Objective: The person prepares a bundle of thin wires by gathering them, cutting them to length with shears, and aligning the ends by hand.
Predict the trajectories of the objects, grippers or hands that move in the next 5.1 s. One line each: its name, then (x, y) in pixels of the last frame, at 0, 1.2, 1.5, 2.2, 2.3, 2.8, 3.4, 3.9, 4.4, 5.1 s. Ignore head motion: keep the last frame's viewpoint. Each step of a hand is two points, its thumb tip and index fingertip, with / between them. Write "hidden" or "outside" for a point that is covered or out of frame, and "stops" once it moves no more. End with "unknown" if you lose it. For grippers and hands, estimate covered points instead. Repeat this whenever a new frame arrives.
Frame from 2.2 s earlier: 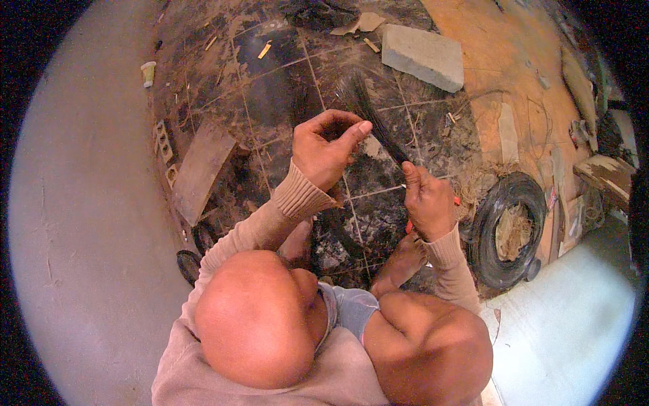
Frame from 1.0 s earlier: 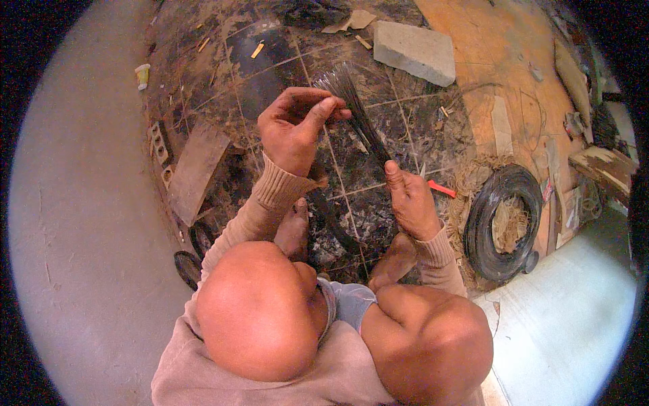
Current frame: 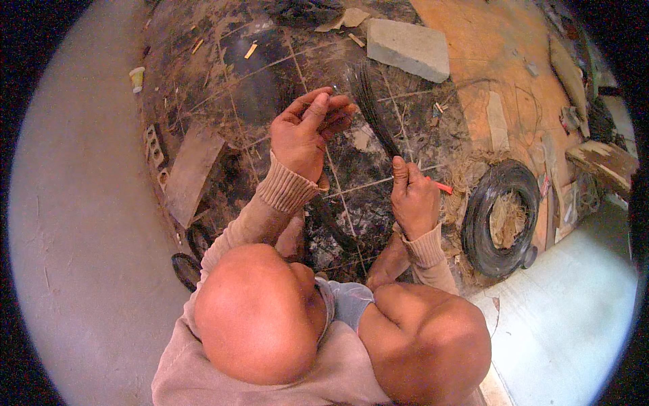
bundle of thin black wires: (383, 134) (268, 129) (299, 117) (288, 124) (307, 121) (280, 85) (278, 89) (294, 109) (291, 105) (357, 117)
left hand: (322, 95)/(329, 91) (161, 7)/(194, 28) (297, 35)/(305, 66) (261, 32)/(261, 77) (268, 24)/(270, 77) (296, 60)/(308, 93) (260, 51)/(272, 89) (217, 45)/(231, 67) (217, 47)/(227, 69) (181, 76)/(203, 63)
right hand: (395, 161)/(404, 181) (313, 173)/(329, 168) (330, 164)/(341, 165) (323, 193)/(319, 196) (328, 190)/(330, 199) (358, 146)/(371, 147) (352, 142)/(356, 136) (376, 156)/(383, 141) (355, 170)/(356, 175) (404, 182)/(419, 180)

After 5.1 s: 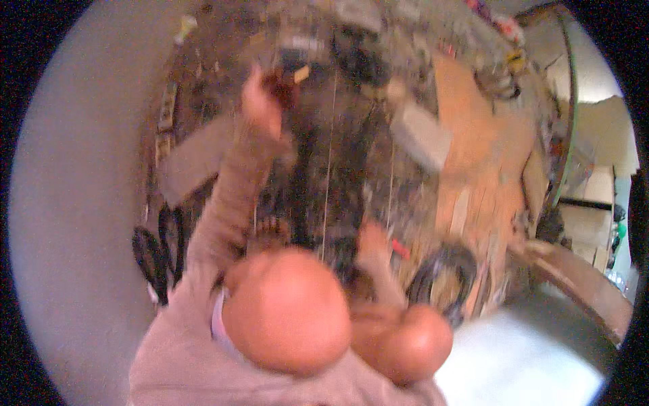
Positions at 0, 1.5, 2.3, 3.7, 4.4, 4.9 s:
bundle of thin black wires: (357, 173) (346, 162) (357, 145) (400, 179) (349, 204) (335, 186)
left hand: (256, 64)/(281, 67) (354, 82)/(353, 106) (338, 60)/(341, 89) (376, 189)/(369, 175) (342, 213)/(326, 191) (344, 199)/(327, 187)
right hand: (376, 237)/(387, 239) (359, 228)/(368, 234) (388, 208)/(394, 211) (410, 188)/(413, 172) (381, 230)/(392, 237) (372, 217)/(388, 225)

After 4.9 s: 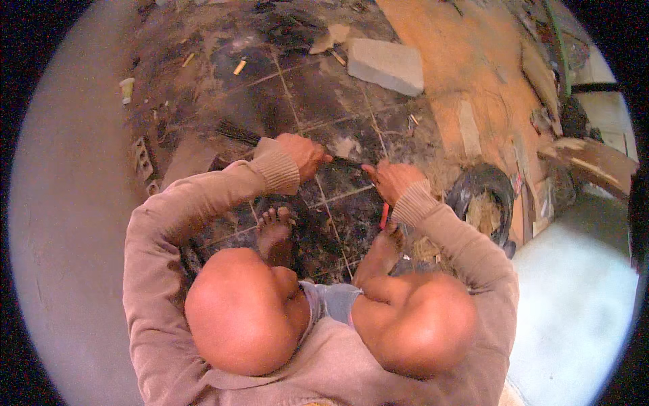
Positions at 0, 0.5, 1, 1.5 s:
bundle of thin black wires: (314, 154) (321, 145) (330, 143) (603, 202)
left hand: (326, 164)/(308, 158) (299, 148)/(281, 132) (295, 139)/(266, 133) (182, 76)/(142, 43)
right hand: (368, 171)/(390, 173) (403, 176)/(412, 184) (390, 176)/(416, 177) (505, 166)/(482, 156)

